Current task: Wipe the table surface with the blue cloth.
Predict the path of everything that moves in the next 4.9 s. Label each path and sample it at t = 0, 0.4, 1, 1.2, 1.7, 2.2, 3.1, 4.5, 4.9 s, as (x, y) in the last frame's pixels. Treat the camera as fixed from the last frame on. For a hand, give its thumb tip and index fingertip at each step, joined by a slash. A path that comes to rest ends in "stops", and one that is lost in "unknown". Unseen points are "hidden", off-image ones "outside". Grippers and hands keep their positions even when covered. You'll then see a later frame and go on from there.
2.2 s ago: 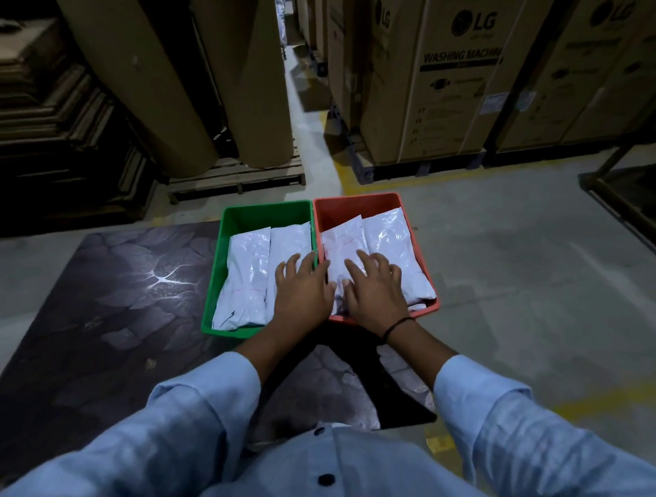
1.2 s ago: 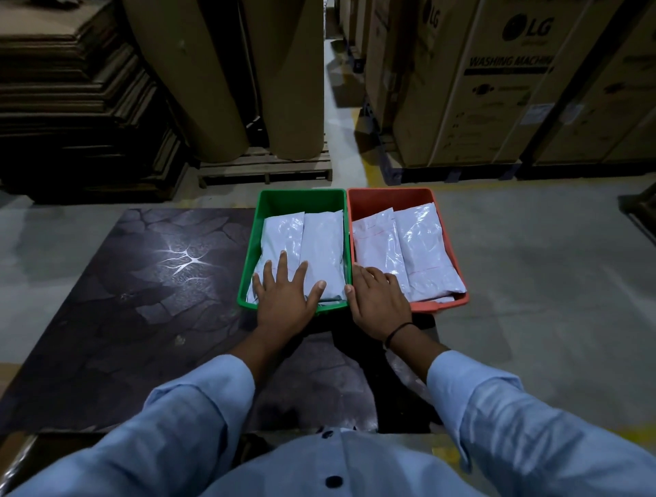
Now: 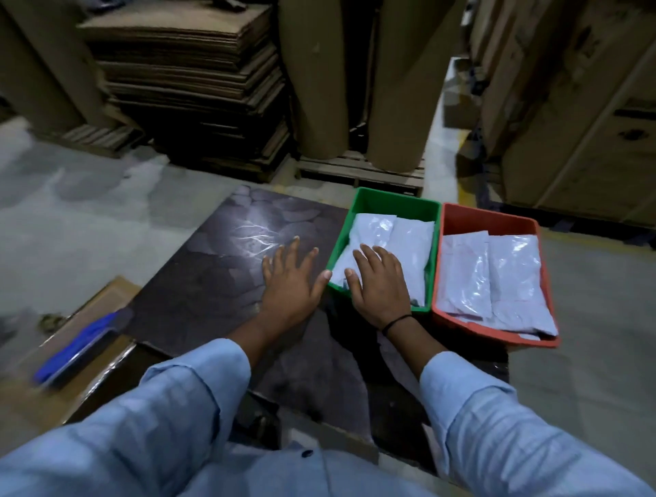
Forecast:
blue cloth: (75, 347) (75, 347) (75, 347) (75, 347) (75, 347) (51, 328) (140, 260) (166, 299) (171, 303)
left hand: (321, 273)/(309, 252) (181, 281)/(178, 266) (45, 328)/(47, 320) (47, 352)/(36, 337) (52, 355)/(42, 338) (51, 349)/(38, 328) (137, 264)/(146, 243) (143, 302)/(151, 287) (142, 307)/(150, 293)
right hand: (348, 271)/(355, 258) (208, 276)/(221, 264) (88, 310)/(100, 299) (77, 322)/(88, 311) (81, 337)/(98, 319) (73, 312)/(69, 309) (168, 230)/(173, 227) (163, 284)/(196, 278) (187, 292)/(186, 283)

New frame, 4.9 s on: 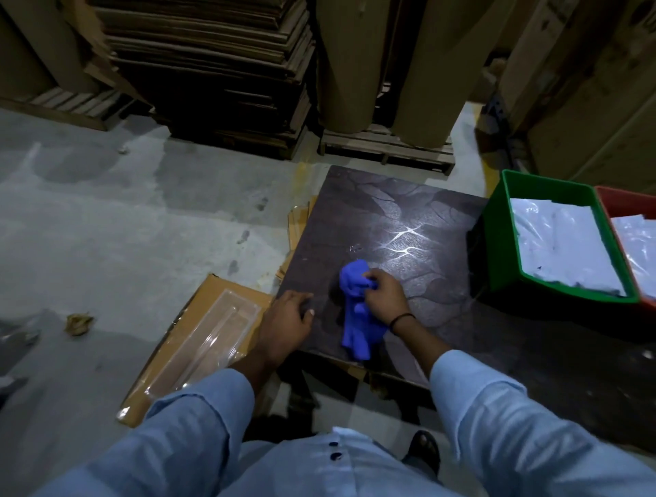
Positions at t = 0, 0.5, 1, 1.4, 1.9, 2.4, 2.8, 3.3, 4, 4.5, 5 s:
blue cloth: (360, 307) (362, 302) (357, 305) (352, 321) (357, 311) (368, 309) (356, 330) (335, 321) (347, 249) (321, 251) (378, 227)
left hand: (310, 313)/(310, 296) (310, 315)/(310, 300) (306, 313)/(307, 301) (304, 311)/(306, 294) (313, 299)/(309, 275) (313, 297)/(309, 271) (313, 297)/(309, 272) (312, 299)/(309, 273) (313, 294)/(309, 269) (312, 296)/(308, 273) (341, 236)/(328, 218)
right hand: (366, 294)/(359, 283) (374, 281)/(373, 291) (353, 291)/(362, 287) (323, 324)/(322, 294) (341, 308)/(333, 284) (351, 314)/(343, 288) (335, 334)/(329, 305) (325, 318)/(326, 290) (333, 244)/(335, 225) (312, 248)/(305, 231) (369, 221)/(368, 205)

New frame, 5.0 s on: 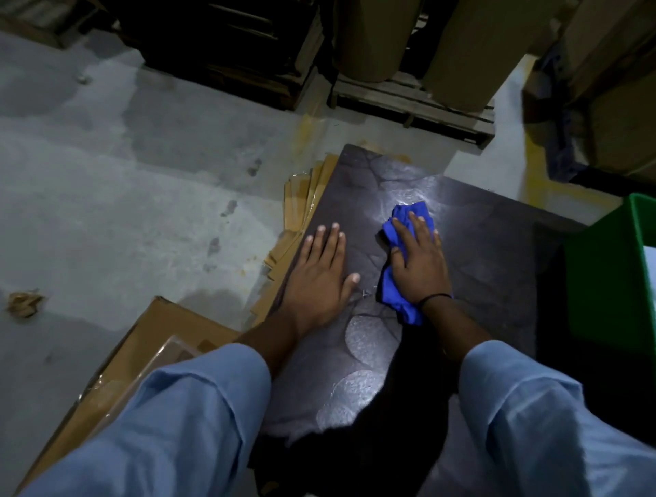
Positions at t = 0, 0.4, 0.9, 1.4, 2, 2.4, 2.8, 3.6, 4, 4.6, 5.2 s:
blue cloth: (409, 261) (379, 198) (398, 181) (427, 218) (431, 210) (413, 291) (385, 252) (458, 225) (438, 295) (468, 237) (515, 242)
left hand: (351, 274)/(334, 238) (357, 264)/(340, 224) (356, 261)/(339, 223) (358, 262)/(341, 222) (356, 262)/(340, 224) (353, 262)/(339, 225) (352, 263)/(340, 226) (355, 262)/(340, 224) (367, 265)/(350, 228) (442, 258)/(428, 218) (442, 254)/(428, 215)
right hand: (396, 250)/(397, 221) (361, 198)/(352, 175) (366, 186)/(360, 165) (409, 209)/(409, 186) (420, 194)/(432, 174) (402, 279)/(407, 246) (371, 239)/(378, 209) (453, 209)/(467, 191) (423, 280)/(433, 248) (460, 226)/(471, 202) (512, 224)/(524, 209)

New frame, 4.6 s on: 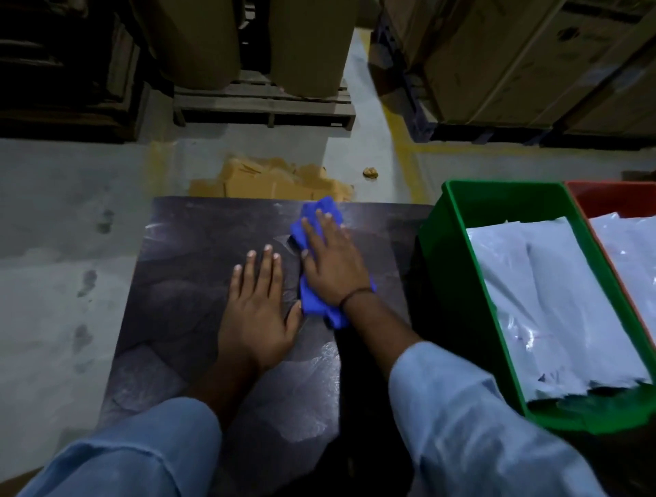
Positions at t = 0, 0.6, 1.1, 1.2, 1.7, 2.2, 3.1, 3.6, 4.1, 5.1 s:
blue cloth: (326, 262) (373, 249) (366, 285) (357, 247) (368, 295) (357, 326) (362, 474) outside (359, 490) (342, 464)
left hand: (300, 302)/(274, 260) (299, 298)/(272, 257) (298, 299)/(271, 258) (298, 300)/(271, 259) (299, 300)/(271, 259) (298, 300)/(270, 258) (282, 469)/(258, 406) (280, 483)/(257, 419) (279, 483)/(255, 423) (280, 482)/(255, 417)
right hand: (313, 254)/(317, 222) (363, 234)/(372, 210) (355, 264)/(357, 237) (347, 239)/(352, 217) (354, 273)/(359, 245) (346, 314)/(349, 279) (344, 453)/(345, 396) outside/(312, 475) (336, 472)/(324, 421) (318, 445)/(320, 393)

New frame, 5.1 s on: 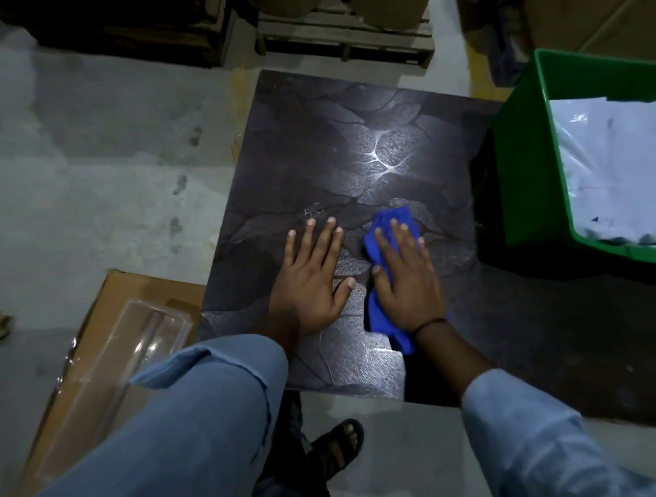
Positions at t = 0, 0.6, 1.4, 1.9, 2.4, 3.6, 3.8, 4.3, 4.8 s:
blue cloth: (398, 279) (405, 288) (424, 339) (457, 247) (444, 135) (444, 193) (459, 287) (581, 338) (580, 342)
left hand: (350, 277)/(335, 230) (350, 275)/(332, 226) (354, 278)/(337, 230) (424, 233)/(406, 195) (422, 232)/(410, 192) (420, 234)/(409, 194) (415, 242)/(406, 206) (514, 331)/(500, 284) (508, 326)/(502, 281)
right hand: (381, 261)/(387, 226) (388, 271)/(395, 234) (406, 322)/(410, 282) (444, 233)/(447, 205) (432, 126)/(444, 104) (432, 188)/(438, 163) (442, 281)/(449, 245) (571, 323)/(575, 289) (564, 334)/(559, 293)

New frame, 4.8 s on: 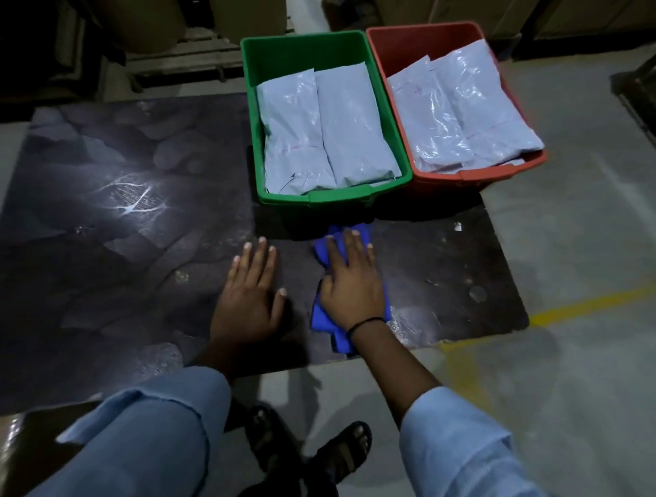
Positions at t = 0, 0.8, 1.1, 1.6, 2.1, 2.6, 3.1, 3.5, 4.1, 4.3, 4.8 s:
blue cloth: (346, 288) (358, 295) (388, 283) (374, 288) (474, 268) (441, 272) (476, 291) (493, 270) (364, 330) (315, 320) (229, 247)
left hand: (281, 291)/(271, 251) (282, 289)/(271, 251) (282, 289)/(271, 251) (284, 289)/(273, 251) (378, 280)/(348, 243) (375, 280)/(346, 241) (377, 279)/(348, 239) (376, 279)/(348, 242) (245, 284)/(225, 257) (172, 269)/(147, 241) (149, 266)/(139, 232)
right hand: (327, 284)/(325, 248) (341, 296)/(332, 257) (377, 274)/(377, 241) (350, 280)/(348, 250) (466, 255)/(464, 230) (420, 266)/(408, 236) (457, 280)/(449, 252) (474, 257)/(469, 233) (338, 318)/(326, 289) (287, 308)/(271, 285) (191, 239)/(197, 209)

